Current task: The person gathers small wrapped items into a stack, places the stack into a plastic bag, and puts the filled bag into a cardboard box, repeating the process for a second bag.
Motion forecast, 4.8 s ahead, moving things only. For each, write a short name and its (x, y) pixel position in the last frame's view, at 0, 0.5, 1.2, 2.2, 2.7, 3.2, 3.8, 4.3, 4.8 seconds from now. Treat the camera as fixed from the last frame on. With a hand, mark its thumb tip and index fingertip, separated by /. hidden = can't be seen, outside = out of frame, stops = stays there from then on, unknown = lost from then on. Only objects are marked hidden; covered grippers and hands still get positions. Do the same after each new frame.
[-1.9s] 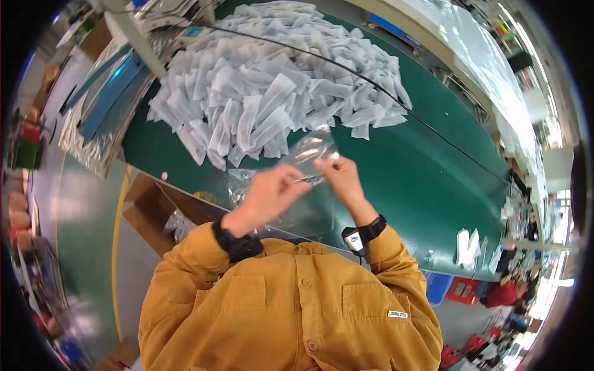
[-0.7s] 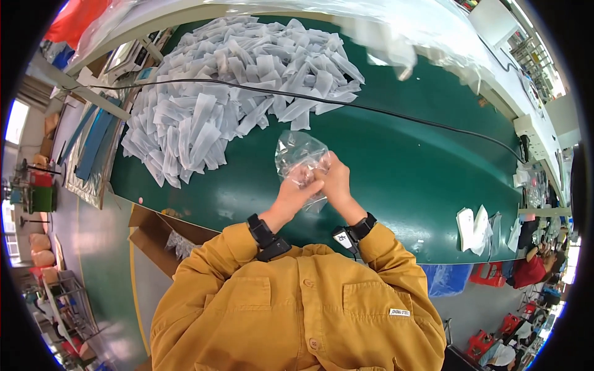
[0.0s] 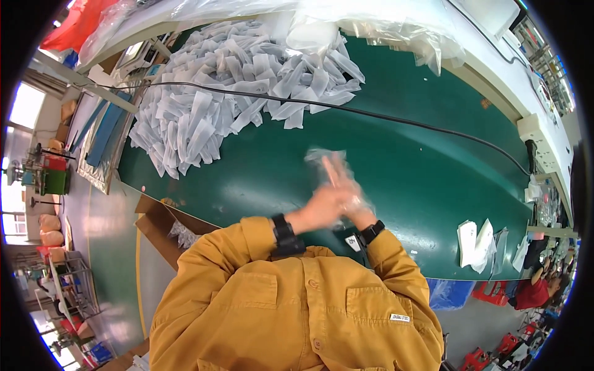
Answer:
clear plastic bag: (334, 178) (366, 177) (374, 176) stops
stack of white wrapped items: hidden hidden hidden (252, 189) (266, 219) (282, 231) (279, 216) (279, 218) (285, 215)
left hand: (346, 203)/(356, 197) (349, 216)/(361, 201) (265, 200)/(257, 180) (248, 212)/(246, 197) (259, 231)/(258, 222) (273, 238)/(273, 228) (267, 221)/(267, 212) (271, 229)/(271, 211) (274, 225)/(275, 211)
right hand: (330, 186)/(328, 166) (342, 179)/(338, 156) (283, 128)/(292, 110) (258, 171)/(258, 165) (266, 164)/(266, 164) (292, 190)/(299, 183) (293, 206)/(286, 203) (286, 156)/(287, 152) (300, 201)/(299, 199)

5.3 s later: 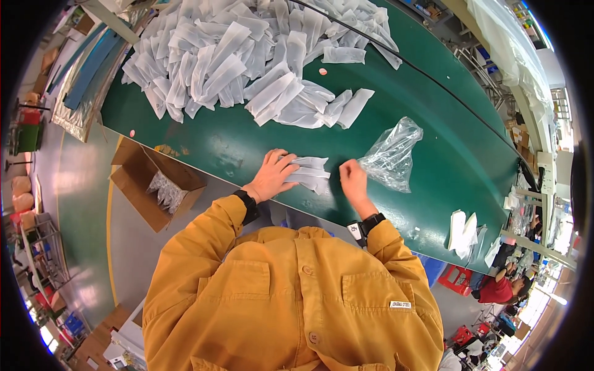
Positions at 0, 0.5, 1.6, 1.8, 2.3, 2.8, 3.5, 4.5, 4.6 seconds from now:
stack of white wrapped items: (308, 173) (308, 182) (314, 180) (318, 182) (320, 184) (321, 184) (321, 184) (358, 180) (362, 178)
left hand: (293, 184)/(297, 165) (293, 192)/(299, 167) (298, 191)/(310, 170) (299, 193)/(313, 167) (303, 192)/(319, 165) (303, 193)/(321, 174) (302, 191)/(320, 173) (355, 157)/(359, 143) (357, 152)/(361, 139)
right hand: (338, 167)/(341, 164) (355, 106)/(353, 103) (330, 171)/(329, 162) (336, 152)/(340, 145) (342, 164)/(341, 157) (324, 182)/(332, 156) (326, 176)/(335, 163) (345, 197)/(366, 173) (351, 196)/(373, 174)

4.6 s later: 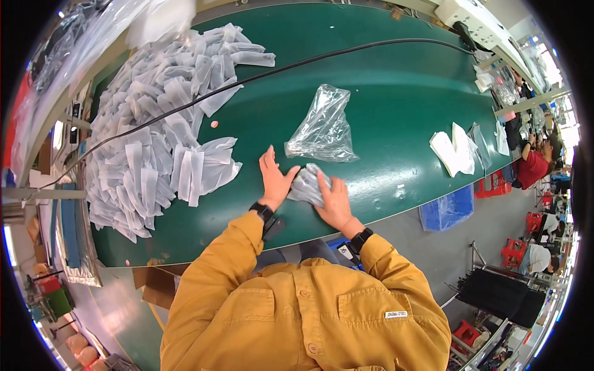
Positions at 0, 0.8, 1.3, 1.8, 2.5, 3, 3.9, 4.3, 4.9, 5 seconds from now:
clear plastic bag: (322, 128) (288, 145) (275, 146) (311, 133) (321, 151) (332, 147) (295, 163) stops
stack of white wrapped items: (307, 185) (325, 146) (301, 162) (302, 136) (322, 126) (336, 120) (326, 128) stops
stack of white wrapped items: hidden hidden hidden hidden (186, 175) (186, 175) (201, 196) (216, 203) (240, 218) (242, 218)
left hand: (289, 165)/(283, 152) (322, 143)/(331, 132) (295, 159)/(297, 155) (302, 166)/(306, 151) (306, 198)/(306, 198) (267, 178)/(260, 166) (220, 214)/(205, 205) (216, 218)/(215, 210) (245, 235)/(241, 228) (242, 229)/(237, 223)
right hand: (314, 203)/(316, 173) (321, 165)/(338, 136) (296, 185)/(301, 159) (299, 150)/(295, 141) (314, 141)/(333, 117) (335, 150)/(337, 126) (209, 212)/(217, 201) (241, 200)/(242, 189) (253, 202)/(245, 198) (257, 204)/(246, 201)

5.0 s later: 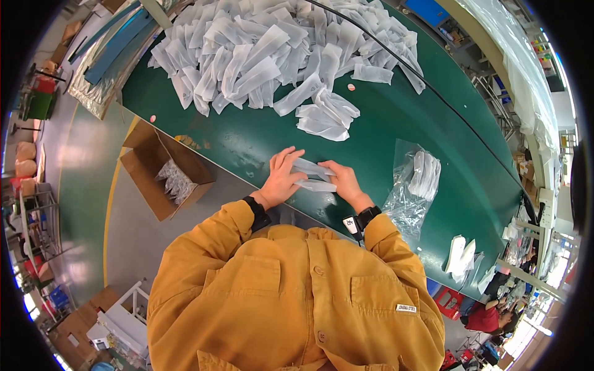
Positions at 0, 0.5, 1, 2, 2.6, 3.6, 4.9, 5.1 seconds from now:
clear plastic bag: (411, 188) (411, 188) (411, 188) (411, 188) (411, 188) (411, 188) (427, 198) (428, 197)
stack of white wrapped items: (313, 176) (319, 188) (322, 195) (315, 185) (316, 182) (322, 180) (393, 246) (393, 228)
left hand: (300, 183)/(304, 176) (299, 192)/(312, 179) (304, 199)/(313, 183) (300, 192)/(308, 178) (300, 187)/(313, 171) (306, 189)/(316, 168) (381, 206)/(384, 200) (387, 204)/(384, 201)
right hand: (326, 175)/(320, 165) (309, 133)/(306, 120) (328, 128)/(331, 129) (328, 178)/(325, 166) (331, 169)/(327, 161) (335, 168)/(338, 168) (375, 256)/(396, 238) (380, 239)/(400, 224)

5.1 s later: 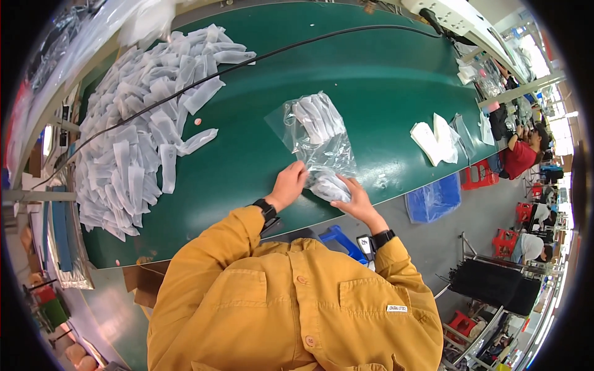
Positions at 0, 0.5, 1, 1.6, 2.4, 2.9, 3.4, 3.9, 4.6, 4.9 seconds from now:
clear plastic bag: (316, 139) (306, 135) (301, 141) (296, 139) (273, 132) stops
stack of white wrapped items: (329, 186) (292, 148) (280, 137) (272, 128) stops
stack of white wrapped items: (168, 168) (168, 168) (168, 168) (168, 168) (178, 165) (186, 210) (214, 199) (223, 208) (221, 201) (216, 203)
left hand: (307, 172)/(302, 173) (301, 175)/(299, 178) (299, 185)/(297, 185) (299, 185)/(293, 187) (182, 185)/(174, 183) (200, 203)/(193, 197) (212, 211)/(205, 197) (222, 222)/(215, 210) (219, 215)/(213, 208) (217, 216)/(210, 210)
right hand: (332, 203)/(339, 174) (289, 165)/(301, 146) (283, 162)/(289, 138) (299, 154)/(303, 144) (231, 167)/(233, 160) (186, 146)/(187, 142) (230, 165)/(231, 156) (222, 192)/(216, 184) (235, 195)/(226, 191) (235, 194)/(233, 193)

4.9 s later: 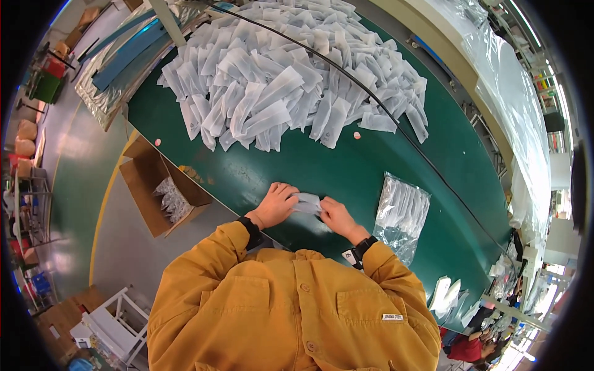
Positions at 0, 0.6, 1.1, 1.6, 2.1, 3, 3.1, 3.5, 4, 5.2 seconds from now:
stack of white wrapped items: (306, 203) (309, 209) (313, 204) (311, 205) (313, 209) (315, 207) (315, 206) (315, 201) (312, 196) (392, 263)
left hand: (293, 210)/(296, 202) (292, 217)/(300, 201) (295, 212)/(304, 199) (295, 212)/(304, 200) (296, 215)/(307, 197) (296, 220)/(311, 192) (297, 217)/(310, 190) (297, 214)/(313, 190) (305, 194)/(308, 178) (379, 246)/(382, 244)
right hand: (323, 211)/(322, 208) (329, 135)/(319, 121) (315, 191)/(319, 182) (319, 198)/(322, 190) (331, 187)/(331, 178) (324, 164)/(326, 151) (324, 174)/(325, 161) (323, 197)/(321, 182) (296, 212)/(310, 180) (377, 269)/(400, 267)

